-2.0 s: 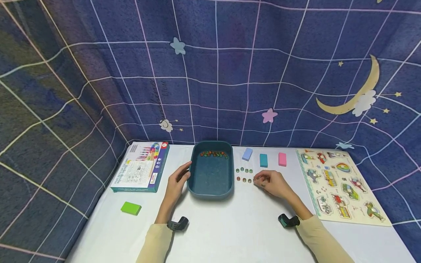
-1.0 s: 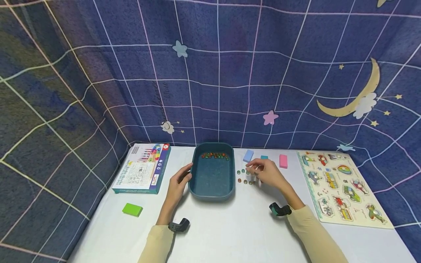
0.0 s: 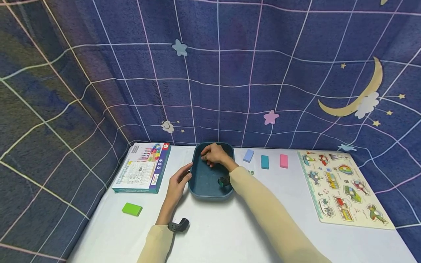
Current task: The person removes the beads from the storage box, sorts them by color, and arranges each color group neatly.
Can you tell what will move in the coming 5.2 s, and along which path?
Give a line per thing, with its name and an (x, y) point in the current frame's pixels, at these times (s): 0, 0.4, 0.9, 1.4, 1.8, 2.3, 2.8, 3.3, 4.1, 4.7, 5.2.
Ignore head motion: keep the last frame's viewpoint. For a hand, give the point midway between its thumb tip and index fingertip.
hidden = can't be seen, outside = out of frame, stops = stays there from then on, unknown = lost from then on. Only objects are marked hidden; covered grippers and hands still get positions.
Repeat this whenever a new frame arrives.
red glass bead: hidden hidden hidden (207, 152) (234, 160) (261, 182) stops
right hand: (198, 157) (200, 156) (199, 157) (202, 151) (230, 159) (257, 182) (255, 183) (255, 180) (203, 148) (199, 157) (202, 152)

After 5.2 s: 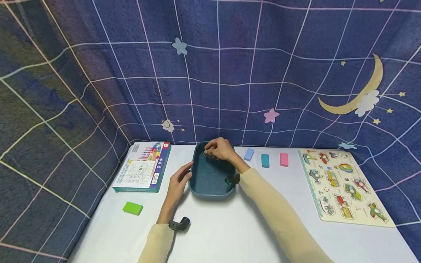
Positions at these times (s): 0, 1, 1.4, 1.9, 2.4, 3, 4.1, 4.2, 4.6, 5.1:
red glass bead: (206, 152) (264, 180) stops
green glass bead: hidden hidden hidden hidden hidden hidden (206, 152) (210, 148) (244, 158) (258, 171)
right hand: (202, 150) (260, 180) (261, 182) (260, 180) (234, 156) (200, 152) (202, 150) (206, 148) (239, 158) (255, 170)

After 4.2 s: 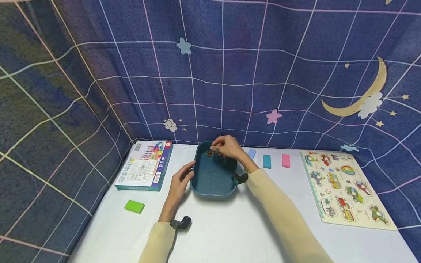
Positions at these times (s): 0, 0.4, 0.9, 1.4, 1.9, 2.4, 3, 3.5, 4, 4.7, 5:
green glass bead: (212, 148) (246, 158) (260, 171) stops
red glass bead: hidden hidden hidden hidden hidden hidden hidden (207, 155) (229, 151) (271, 184) (270, 183)
right hand: (208, 148) (241, 158) (257, 171) (254, 173) (252, 165) (217, 147) (205, 154) (203, 153) (224, 151) (266, 183) (265, 183)

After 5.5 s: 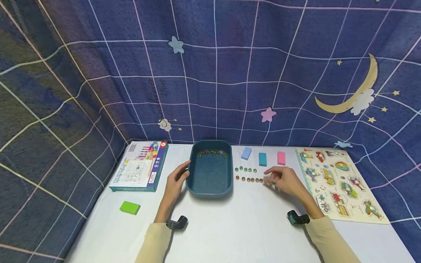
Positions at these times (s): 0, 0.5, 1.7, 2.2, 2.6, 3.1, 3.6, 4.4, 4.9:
green glass bead: hidden hidden hidden (202, 152) (229, 151) (260, 169) stops
right hand: (260, 176) (231, 157) (196, 156) (198, 151) (224, 150) (256, 169) (256, 171) (220, 150) (198, 153)

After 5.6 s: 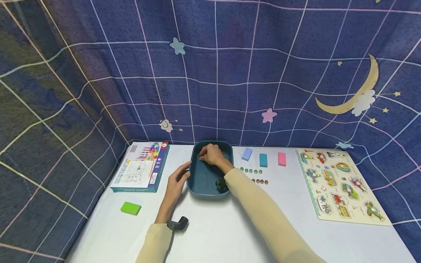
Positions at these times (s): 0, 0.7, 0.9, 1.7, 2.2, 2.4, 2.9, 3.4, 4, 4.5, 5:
red glass bead: hidden (224, 149) (243, 157) (271, 182) stops
red glass bead: hidden hidden hidden hidden hidden hidden hidden hidden hidden (207, 151) (253, 164)
right hand: (196, 156) (219, 149) (237, 157) (266, 182) (264, 178) (255, 168) (211, 147) (197, 156) (196, 159) (203, 150) (248, 163)

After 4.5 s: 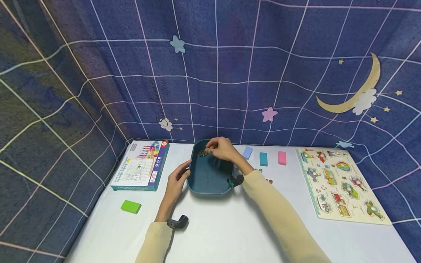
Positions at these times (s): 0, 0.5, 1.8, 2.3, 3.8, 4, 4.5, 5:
red glass bead: (207, 150) (254, 163) (275, 182) (275, 182) (275, 182) (275, 182) hidden hidden
glass bead: hidden hidden hidden hidden hidden hidden (211, 149) (258, 169)
right hand: (203, 149) (248, 162) (270, 182) (267, 171) (195, 155) (194, 155) (207, 148) (252, 168)

